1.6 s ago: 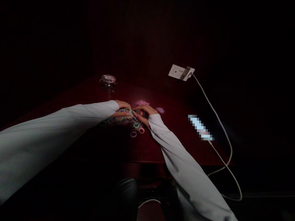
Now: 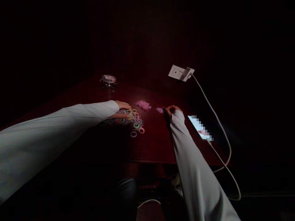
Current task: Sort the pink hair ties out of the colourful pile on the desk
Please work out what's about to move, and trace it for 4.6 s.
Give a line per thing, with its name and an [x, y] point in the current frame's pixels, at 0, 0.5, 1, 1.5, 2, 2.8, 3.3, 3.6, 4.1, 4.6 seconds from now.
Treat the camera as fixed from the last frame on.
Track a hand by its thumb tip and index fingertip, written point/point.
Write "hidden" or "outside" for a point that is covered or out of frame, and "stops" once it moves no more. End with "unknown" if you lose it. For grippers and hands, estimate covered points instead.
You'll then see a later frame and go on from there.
small pinkish-purple hair tie: hidden hidden [137, 118] [141, 113] [167, 106] [164, 104] hidden hidden hidden hidden
left hand: [131, 115]/[130, 115] [131, 115]/[130, 116] [130, 115]/[130, 115] [130, 116]/[131, 116] [130, 116]/[130, 115] [131, 114]/[129, 115] [133, 106]/[131, 108] [131, 109]/[129, 110] [129, 113]/[128, 110] [129, 105]/[131, 106]
right hand: [165, 108]/[165, 110] [155, 107]/[155, 109] [135, 120]/[136, 118] [139, 112]/[140, 113] [167, 105]/[166, 106] [166, 103]/[163, 105] [149, 108]/[147, 110] [137, 115]/[137, 116] [134, 119]/[133, 117] [134, 116]/[134, 116]

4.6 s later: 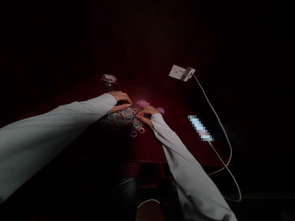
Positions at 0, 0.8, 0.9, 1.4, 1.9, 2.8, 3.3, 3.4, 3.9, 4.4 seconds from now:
small pinkish-purple hair tie: [136, 115] [162, 105] [165, 107] [164, 109] hidden hidden hidden hidden hidden hidden
small pinkish-purple hair tie: hidden hidden hidden hidden [117, 108] [131, 106] [151, 101] [166, 100] [164, 109] hidden
left hand: [130, 105]/[131, 105] [129, 100]/[125, 105] [128, 98]/[123, 104] [117, 102]/[111, 106] [119, 108]/[108, 111] [133, 105]/[122, 113] [127, 100]/[118, 106] [125, 100]/[115, 104] [125, 102]/[115, 105] [125, 105]/[128, 104]
right hand: [134, 115]/[135, 116] [162, 105]/[161, 106] [166, 105]/[164, 107] [165, 107]/[165, 109] [168, 105]/[166, 107] [130, 107]/[130, 110] [155, 101]/[153, 104] [168, 102]/[166, 104] [166, 107]/[166, 111] [173, 106]/[171, 105]

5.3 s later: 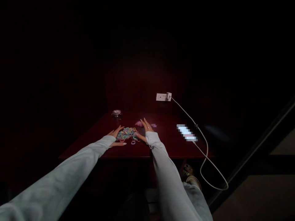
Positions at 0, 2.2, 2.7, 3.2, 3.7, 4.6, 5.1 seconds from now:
left hand: [124, 142]/[123, 126] [130, 138]/[131, 132] [129, 131]/[126, 130] [127, 128]/[126, 129] [126, 128]/[126, 129] [126, 134]/[127, 132] [125, 132]/[126, 132]
right hand: [136, 134]/[140, 119] [128, 127]/[128, 125] [133, 138]/[131, 136] [134, 132]/[132, 132] [132, 134]/[130, 129] [131, 135]/[129, 133] [136, 129]/[137, 131]

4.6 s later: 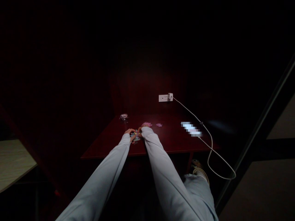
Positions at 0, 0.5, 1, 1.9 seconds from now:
bunch of colourful hair ties: [136, 136] [140, 135] [144, 137] [143, 137]
left hand: [135, 136]/[135, 133] [134, 134]/[134, 133] [140, 129]/[141, 129] [140, 130]/[141, 131]
right hand: [139, 136]/[137, 134] [143, 130]/[145, 132] [141, 131]/[143, 133] [142, 131]/[142, 133]

